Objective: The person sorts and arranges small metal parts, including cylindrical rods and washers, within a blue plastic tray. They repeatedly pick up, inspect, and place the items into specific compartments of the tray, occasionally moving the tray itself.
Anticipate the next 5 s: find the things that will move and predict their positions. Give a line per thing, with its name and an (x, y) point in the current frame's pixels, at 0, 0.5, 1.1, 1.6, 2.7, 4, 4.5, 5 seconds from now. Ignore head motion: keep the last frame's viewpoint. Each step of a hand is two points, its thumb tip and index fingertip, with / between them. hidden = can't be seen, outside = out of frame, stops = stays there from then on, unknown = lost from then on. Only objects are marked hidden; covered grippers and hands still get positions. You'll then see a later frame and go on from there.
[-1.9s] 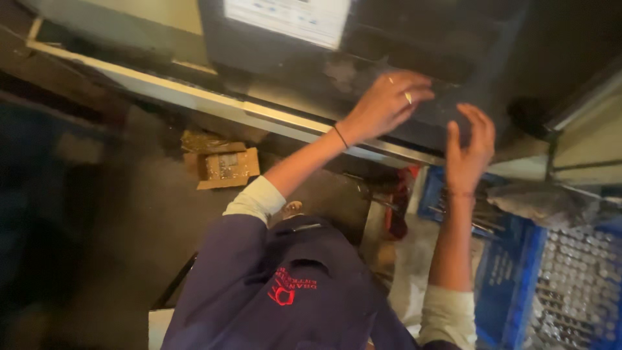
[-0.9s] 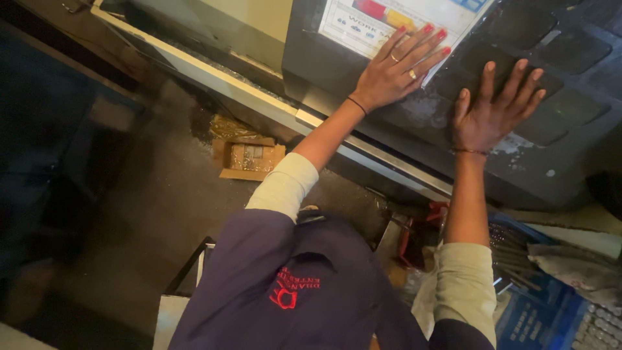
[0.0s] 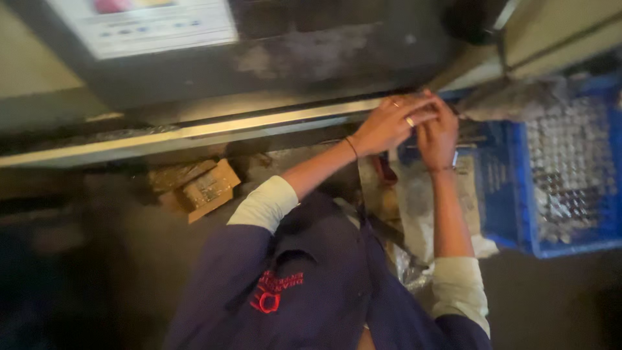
small steel pin: hidden (447, 172) (505, 157) (497, 200) (487, 173) stops
left hand: (411, 128)/(433, 114) (468, 145)/(478, 142) (492, 161)/(491, 153) (513, 177)/(507, 160) (437, 183)/(440, 182) (394, 180)/(399, 175) (257, 155)/(247, 147) (388, 187)/(398, 180)
right hand: (421, 118)/(423, 102) (472, 185)/(473, 179) (490, 176)/(503, 166) (480, 204)/(488, 196) (469, 187)/(468, 183) (420, 189)/(422, 180) (313, 173)/(305, 170) (417, 177)/(414, 169)

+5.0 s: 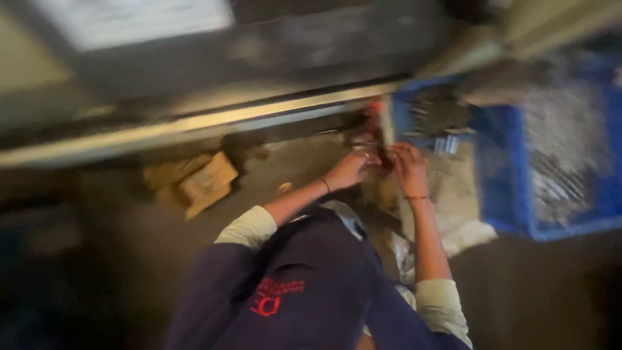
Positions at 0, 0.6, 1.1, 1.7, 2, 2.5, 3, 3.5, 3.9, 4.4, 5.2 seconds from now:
white plastic sleeve cap: hidden hidden outside outside outside outside (614, 191) (605, 178) (598, 168) (593, 156) (600, 160)
left hand: (368, 170)/(377, 162) (529, 163)/(541, 160) (522, 170)/(528, 172) (509, 172)/(508, 172) (498, 178)/(503, 169) (522, 163)/(527, 156) (519, 163)/(525, 159) (517, 145)/(540, 138) (556, 183)/(564, 168) (550, 162)/(562, 157) (549, 163)/(558, 156)
right hand: (394, 157)/(390, 149) (521, 186)/(529, 174) (560, 220)/(564, 215) (531, 180)/(546, 178) (546, 177)/(558, 179) (538, 168)/(548, 167) (550, 182)/(560, 179) (550, 209)/(561, 202) (584, 176)/(588, 172) (553, 176)/(564, 173) (545, 171)/(561, 167)

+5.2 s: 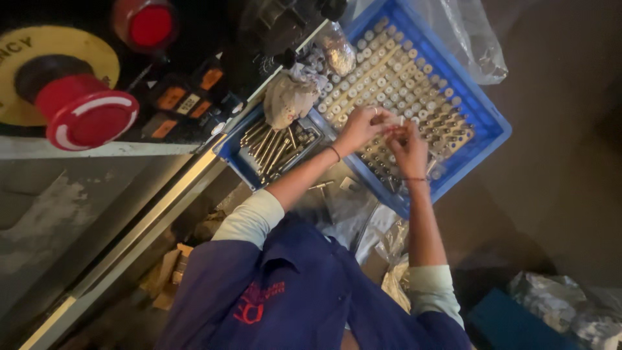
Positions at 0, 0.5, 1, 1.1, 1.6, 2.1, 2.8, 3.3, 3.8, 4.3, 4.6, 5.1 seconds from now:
white plastic sleeve cap: (397, 122) (390, 110) (393, 129) hidden hidden hidden hidden hidden hidden hidden hidden hidden
white plastic sleeve cap: hidden hidden (412, 181) (412, 181) (412, 181) hidden hidden hidden hidden hidden (411, 155) (397, 138)
left hand: (388, 128)/(391, 117) (389, 114)/(390, 105) (391, 132)/(393, 122) (390, 138)/(391, 129) (388, 138)/(388, 137) (383, 145)/(383, 140) (386, 149)/(390, 150) (388, 132)/(389, 130) (392, 141)/(391, 141) (396, 163)/(395, 162) (396, 168)/(399, 167) (389, 138)/(402, 126)
right hand: (388, 138)/(398, 126) (392, 142)/(393, 134) (431, 152)/(444, 135) (431, 149)/(444, 138) (427, 141)/(442, 125) (400, 136)/(400, 135) (402, 147)/(413, 143) (400, 149)/(407, 145) (397, 139)/(406, 131) (412, 165)/(414, 150) (417, 161)/(423, 154) (397, 147)/(406, 140)

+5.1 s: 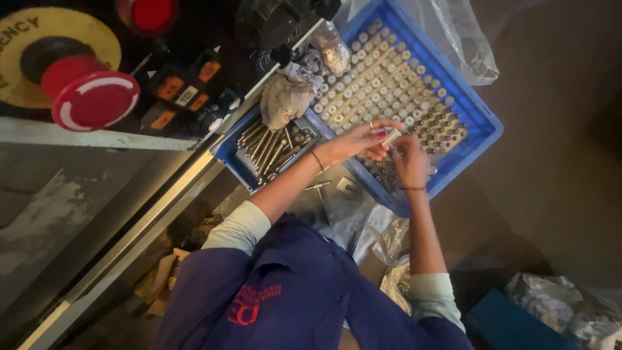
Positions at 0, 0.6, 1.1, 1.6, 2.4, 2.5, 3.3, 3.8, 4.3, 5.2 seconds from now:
white plastic sleeve cap: (391, 138) (373, 148) hidden hidden hidden hidden hidden hidden hidden hidden
left hand: (382, 138)/(395, 127) (371, 148)/(372, 143) (365, 156)/(360, 152) (368, 141)/(370, 139) (376, 139)/(377, 138) (384, 151)/(388, 147) (415, 153)/(416, 152) (416, 134)/(415, 127) (402, 131)/(410, 129) (416, 151)/(421, 142)
right hand: (391, 147)/(400, 140) (382, 159)/(388, 154) (387, 160)/(386, 153) (378, 159)/(379, 153) (389, 174)/(389, 165) (421, 173)/(425, 160) (436, 143)/(442, 137) (428, 142)/(439, 133) (422, 135)/(433, 132) (432, 125)/(436, 122)

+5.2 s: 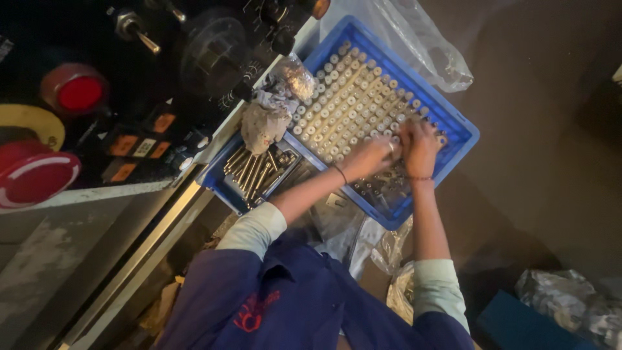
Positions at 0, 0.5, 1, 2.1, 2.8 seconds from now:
left hand: (390, 161)/(393, 152) (404, 120)/(403, 116) (376, 178)/(382, 167) (370, 155)/(369, 147) (370, 151)/(373, 139)
right hand: (401, 134)/(404, 130) (416, 151)/(416, 144) (389, 191)/(392, 182) (384, 149)/(388, 146) (384, 168)/(387, 165)

